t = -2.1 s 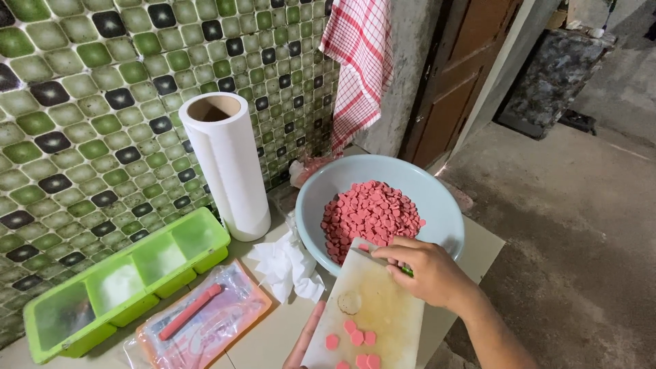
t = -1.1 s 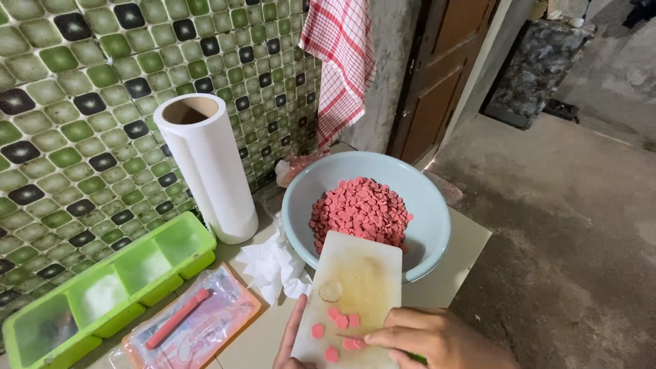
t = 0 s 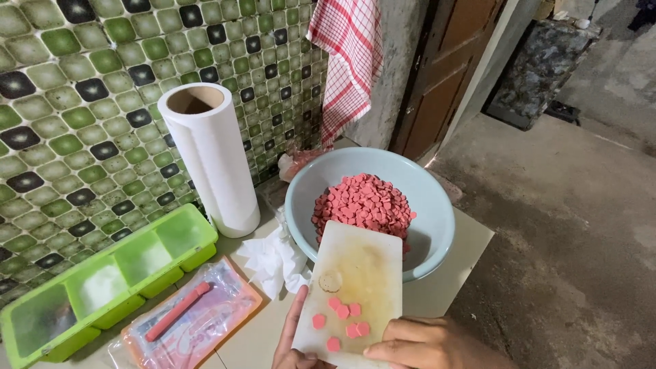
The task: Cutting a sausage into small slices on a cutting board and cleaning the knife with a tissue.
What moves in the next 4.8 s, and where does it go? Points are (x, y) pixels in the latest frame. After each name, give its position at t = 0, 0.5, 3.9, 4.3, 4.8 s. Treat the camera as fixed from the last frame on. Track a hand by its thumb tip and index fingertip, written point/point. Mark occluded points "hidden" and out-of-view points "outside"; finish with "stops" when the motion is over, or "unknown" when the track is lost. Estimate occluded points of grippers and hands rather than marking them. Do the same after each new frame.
green-handled knife: (384, 361) (378, 361) (369, 293) (373, 285) (366, 298)
small bunch of pink sausage slices: (343, 321) (345, 322) (338, 275) (342, 269) (346, 272)
right hand: (387, 366)/(368, 358) outside/(357, 361) (368, 291)/(355, 287) (369, 286)/(359, 280) (366, 298)/(350, 287)

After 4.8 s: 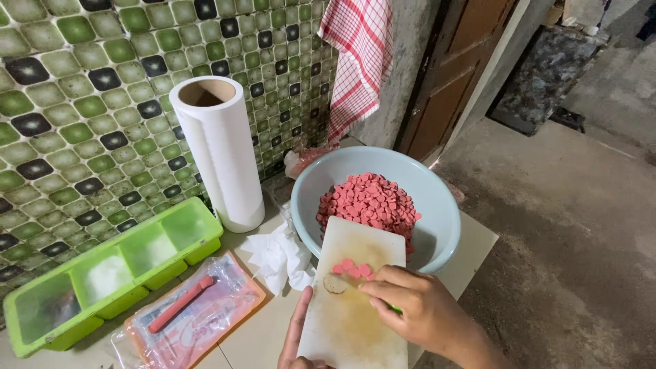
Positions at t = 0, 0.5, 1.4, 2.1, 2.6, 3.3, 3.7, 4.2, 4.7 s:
white plastic cutting board: (356, 299) (353, 295) (356, 302) (356, 302) (358, 305) (359, 304) (354, 298) (337, 308) (260, 367)
green-handled knife: (373, 296) (398, 297) (394, 276) (385, 257) (390, 250) (393, 234) (398, 237) (391, 248) (327, 289)
small bunch of pink sausage slices: (354, 270) (363, 265) (362, 260) (360, 242) (362, 234) hidden hidden hidden hidden
left hand: (321, 367)/(308, 291) (312, 360)/(298, 290) (312, 364)/(304, 289) (313, 361)/(307, 287) (315, 359)/(307, 291) (313, 358)/(307, 291) (311, 363)/(308, 288) outside/(287, 300) outside
right hand: (373, 297)/(357, 284) (396, 299)/(384, 289) (391, 275)/(377, 270) (384, 257)/(372, 250) (385, 250)/(374, 240) (394, 235)/(383, 226) (397, 242)/(388, 230) (394, 254)/(385, 242) (330, 296)/(319, 276)

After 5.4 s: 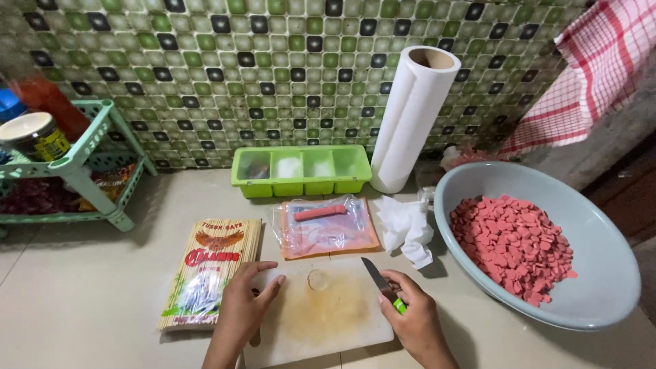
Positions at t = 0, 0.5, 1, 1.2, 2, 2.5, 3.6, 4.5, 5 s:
green-handled knife: (388, 290) (393, 297) (397, 298) (402, 297) (343, 280) (332, 273) (359, 286) (343, 313) (338, 311)
crumpled white tissue: (405, 228) (405, 228) (405, 228) (405, 228) (394, 216) (380, 228) (394, 301) (365, 282) (362, 279)
left hand: (282, 280)/(276, 267) (289, 281)/(286, 264) (292, 282)/(290, 266) (291, 280)/(291, 263) (351, 316)/(359, 313) (338, 304)/(347, 308) (351, 303)/(362, 316) (338, 332)/(341, 354) (333, 334)/(340, 356)
right hand: (382, 299)/(383, 276) (388, 303)/(386, 278) (398, 307)/(390, 285) (403, 305)/(397, 283) (386, 235)/(397, 208) (406, 237)/(398, 233) (402, 284)/(389, 280) (346, 267)/(353, 273) (342, 263)/(343, 262)

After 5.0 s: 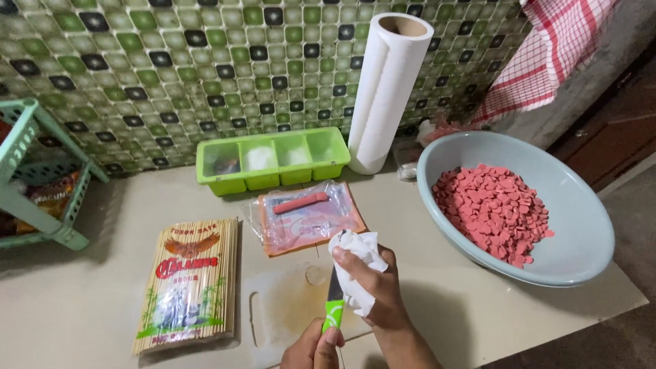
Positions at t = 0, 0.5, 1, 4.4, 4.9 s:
green-handled knife: (334, 301) (323, 303) (332, 307) (279, 320) (259, 302)
crumpled white tissue: (358, 266) (381, 278) (360, 308) (403, 285) (370, 298)
left hand: (332, 326)/(341, 347) (323, 325)/(340, 335) (338, 328)/(335, 334) (270, 338)/(284, 349) (265, 350)/(259, 330)
right hand: (336, 253)/(335, 251) (376, 259)/(365, 254) (343, 305)/(352, 284) (408, 265)/(397, 252) (372, 301)/(366, 275)

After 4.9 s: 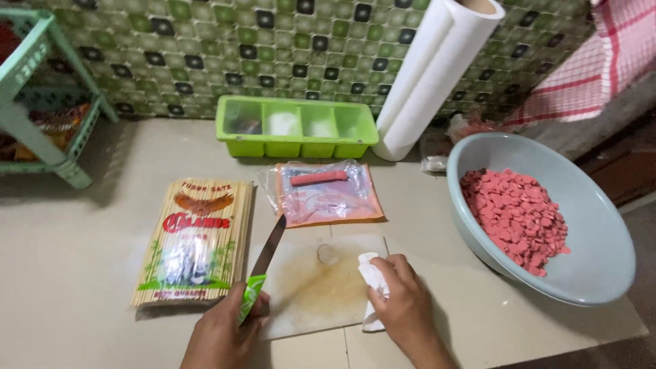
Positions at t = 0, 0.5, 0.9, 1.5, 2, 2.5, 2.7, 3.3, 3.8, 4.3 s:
green-handled knife: (257, 275) (270, 282) (253, 295) outside (262, 302) (396, 230) (396, 237) (369, 270) stops
crumpled white tissue: (373, 287) (339, 301) (289, 329) outside (317, 333) (415, 229) (415, 241) (425, 260) (447, 295) outside
left hand: (260, 324)/(256, 303) (266, 316)/(264, 310) (253, 333)/(262, 302) outside (277, 336)/(277, 318) (391, 248)/(376, 243) (389, 258)/(376, 249) (394, 275)/(403, 252) (413, 296)/(415, 298) outside
right hand: (375, 290)/(373, 264) (342, 301)/(332, 277) (295, 331)/(277, 305) outside (334, 340)/(311, 316) (425, 230)/(408, 218) (431, 249)/(409, 238) (438, 276)/(419, 257) (467, 309)/(441, 290) outside

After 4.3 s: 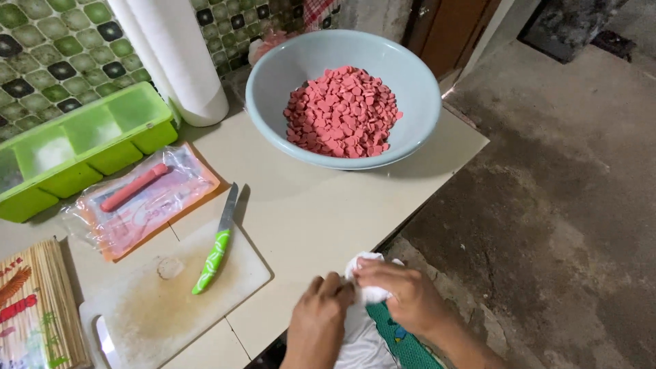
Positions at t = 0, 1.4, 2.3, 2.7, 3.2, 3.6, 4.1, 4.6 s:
crumpled white tissue: (368, 277) (363, 246) (257, 181) (259, 174) (268, 181) (279, 201) (294, 236) (305, 276)
left hand: (342, 300)/(343, 299) (343, 265)/(348, 256) (241, 190)/(250, 182) (245, 184)/(251, 181) (247, 199)/(260, 194) (265, 216)/(268, 217) (280, 253)/(281, 254) (284, 303)/(290, 298)
right hand: (390, 286)/(355, 281) (388, 252)/(360, 241) (269, 175)/(250, 177) (269, 169)/(249, 171) (285, 180)/(263, 185) (295, 202)/(271, 205) (314, 240)/(285, 244) (335, 283)/(298, 283)

